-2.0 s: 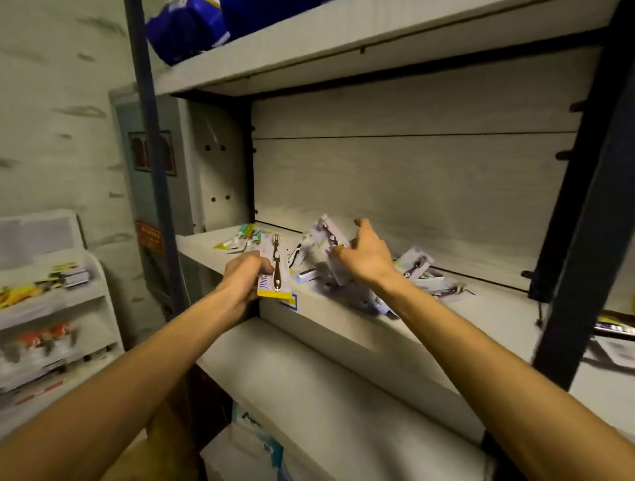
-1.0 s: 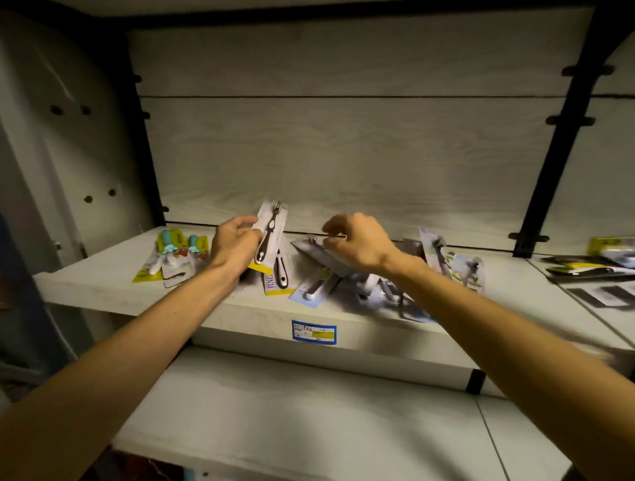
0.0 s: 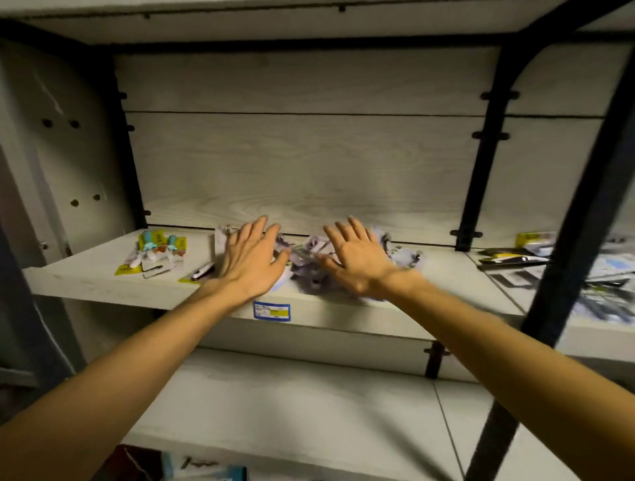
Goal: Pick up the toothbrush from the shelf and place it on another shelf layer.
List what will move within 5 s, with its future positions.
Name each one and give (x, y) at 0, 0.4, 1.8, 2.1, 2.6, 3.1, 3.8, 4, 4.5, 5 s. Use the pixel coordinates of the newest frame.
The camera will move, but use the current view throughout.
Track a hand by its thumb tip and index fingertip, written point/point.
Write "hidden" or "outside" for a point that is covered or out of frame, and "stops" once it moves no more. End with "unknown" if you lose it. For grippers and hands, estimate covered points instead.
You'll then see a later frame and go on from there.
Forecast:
black toothbrush in white and yellow pack: (263, 256) (282, 273) hidden hidden hidden hidden hidden hidden hidden hidden
left hand: (286, 246)/(276, 221) (476, 275)/(469, 239) (622, 222)/(616, 220) outside outside outside outside outside outside outside
right hand: (320, 253)/(328, 224) (546, 313)/(525, 283) outside outside outside outside outside outside outside outside

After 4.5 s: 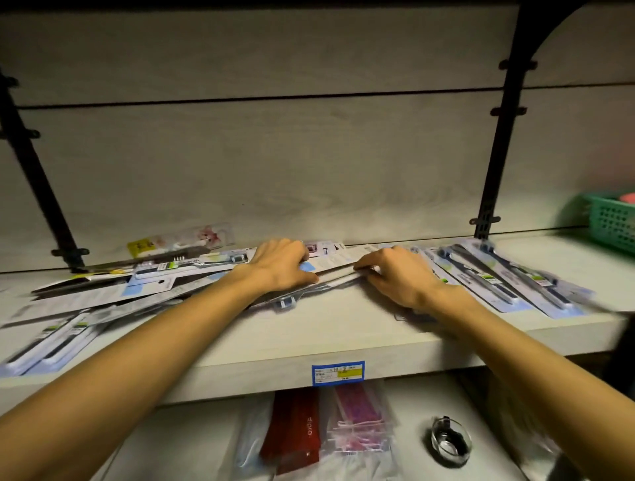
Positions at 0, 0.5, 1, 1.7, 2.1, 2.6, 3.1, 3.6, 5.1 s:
grey toothbrush in pale blue pack: (322, 262) (320, 224) (334, 189) (454, 258) (453, 269) (431, 266) (431, 266) (431, 266) hidden
dark blue toothbrush in pale blue pack: (325, 281) (340, 263) (431, 229) (498, 264) (508, 268) (493, 263) stops
dark green toothbrush in pale blue pack: hidden hidden hidden hidden hidden hidden hidden (213, 261) (351, 261)
purple toothbrush in lilac pack: (306, 252) (306, 252) (306, 252) (306, 252) (306, 252) (306, 252) (306, 252) (272, 252) (399, 224)
left hand: (318, 273)/(299, 267) (296, 221)/(289, 243) (330, 208)/(340, 220) (469, 252)/(463, 246) (456, 265)/(449, 272) (439, 279)/(424, 267) (298, 257)/(296, 244) (224, 257)/(219, 241) (343, 237)/(324, 222)
right hand: (366, 268)/(353, 263) (394, 246)/(386, 246) (484, 233)/(476, 236) (531, 265)/(516, 266) (513, 255)/(516, 264) (475, 279)/(506, 261) (353, 260)/(352, 238) (295, 258)/(302, 257) (424, 238)/(428, 232)

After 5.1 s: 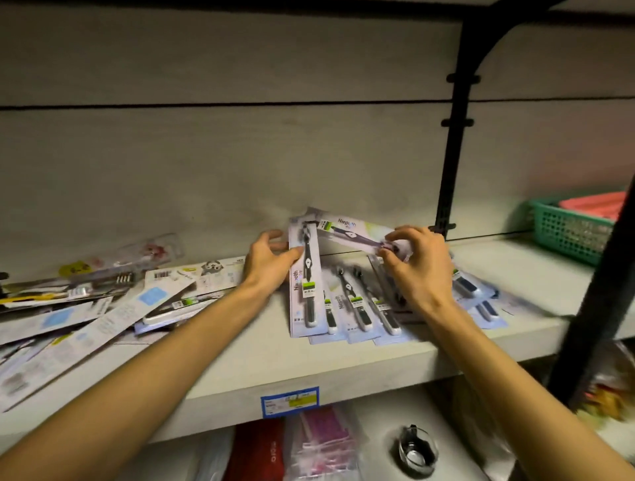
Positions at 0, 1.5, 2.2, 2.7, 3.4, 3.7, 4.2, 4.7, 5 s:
dark green toothbrush in pale blue pack: (308, 276) (310, 306) stops
purple toothbrush in lilac pack: (355, 236) (316, 224) (341, 227) (337, 222) (254, 224) (72, 279) outside outside outside
teal toothbrush in pale lilac pack: hidden (258, 276) (268, 273) (256, 243) (134, 286) outside hidden hidden outside
left hand: (301, 249)/(282, 235) (234, 275)/(225, 281) (265, 276)/(268, 265) (235, 251)/(237, 265) (141, 329)/(160, 309) outside unknown
right hand: (381, 249)/(384, 243) (333, 243)/(346, 229) (359, 244)/(369, 234) (356, 240)/(370, 223) (272, 262)/(308, 225) (63, 349)/(142, 293) unknown

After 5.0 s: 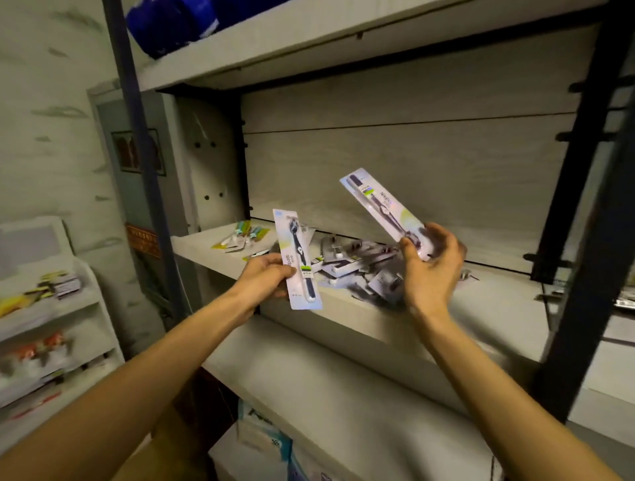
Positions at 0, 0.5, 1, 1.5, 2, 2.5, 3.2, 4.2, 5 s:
purple toothbrush in lilac pack: (389, 211) (387, 253) (387, 266) (394, 267) (401, 269) (401, 269) hidden hidden hidden
teal toothbrush in pale lilac pack: (298, 259) (313, 236) (311, 239) (353, 251) outside outside outside outside hidden
left hand: (291, 272)/(298, 264) (305, 246)/(311, 241) (304, 247)/(308, 241) (344, 279)/(349, 262) outside outside outside outside unknown
right hand: (405, 241)/(424, 225) (367, 232)/(380, 227) (329, 235)/(351, 254) (419, 269)/(419, 269) outside outside outside unknown

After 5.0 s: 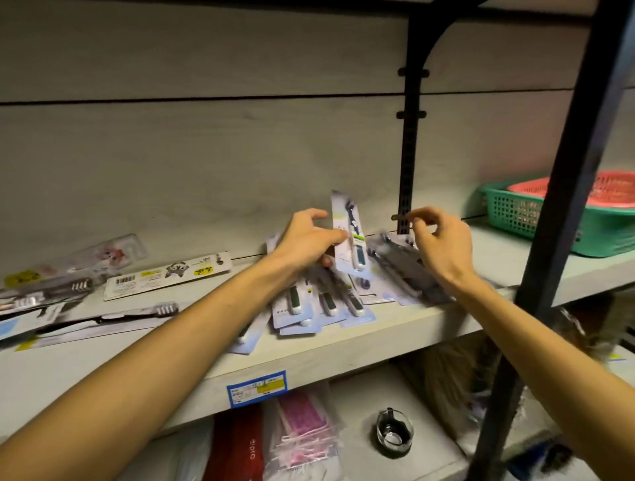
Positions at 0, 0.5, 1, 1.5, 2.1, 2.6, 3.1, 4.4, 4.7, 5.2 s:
teal toothbrush in pale lilac pack: (350, 236) (382, 268) hidden hidden hidden hidden hidden hidden hidden hidden
black toothbrush in white and yellow pack: (104, 323) (104, 323) (104, 323) (118, 320) (120, 314) (45, 257) outside hidden outside outside
yellow children's toothbrush pack: (169, 275) (169, 275) (169, 275) (159, 276) (177, 247) (165, 156) outside outside outside outside
left hand: (344, 234)/(327, 217) (378, 254)/(367, 250) (253, 244)/(248, 235) (133, 305)/(130, 301) (148, 323)/(146, 275) (85, 244)/(70, 239) outside unknown
right hand: (418, 220)/(404, 219) (407, 241)/(406, 247) (278, 253)/(282, 230) (194, 276)/(194, 265) (198, 252)/(216, 247) (207, 181)/(206, 174) outside outside outside outside

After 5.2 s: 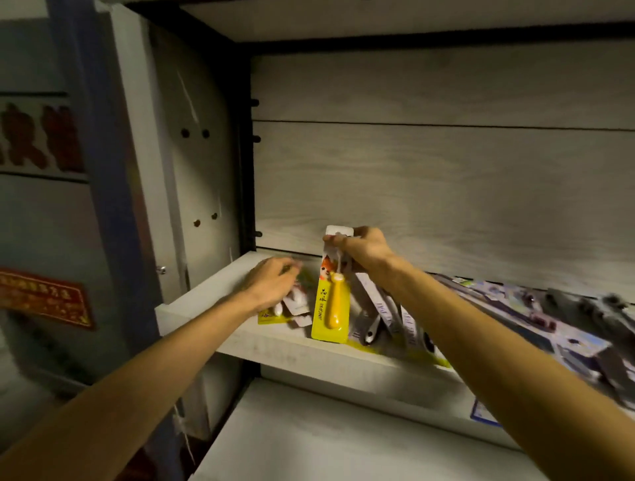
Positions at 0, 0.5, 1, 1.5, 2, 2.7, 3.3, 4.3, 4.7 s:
black toothbrush in white and yellow pack: (407, 315) (415, 318) (424, 321) (424, 321) (424, 321) hidden hidden hidden hidden
yellow children's toothbrush pack: (334, 286) (331, 305) (348, 325) (348, 325) hidden hidden hidden hidden hidden
left hand: (300, 263)/(303, 266) (303, 266)/(311, 247) (390, 266)/(387, 260) outside outside outside outside outside outside
right hand: (330, 240)/(335, 243) (317, 262)/(331, 261) (448, 259)/(437, 243) outside outside outside outside outside outside

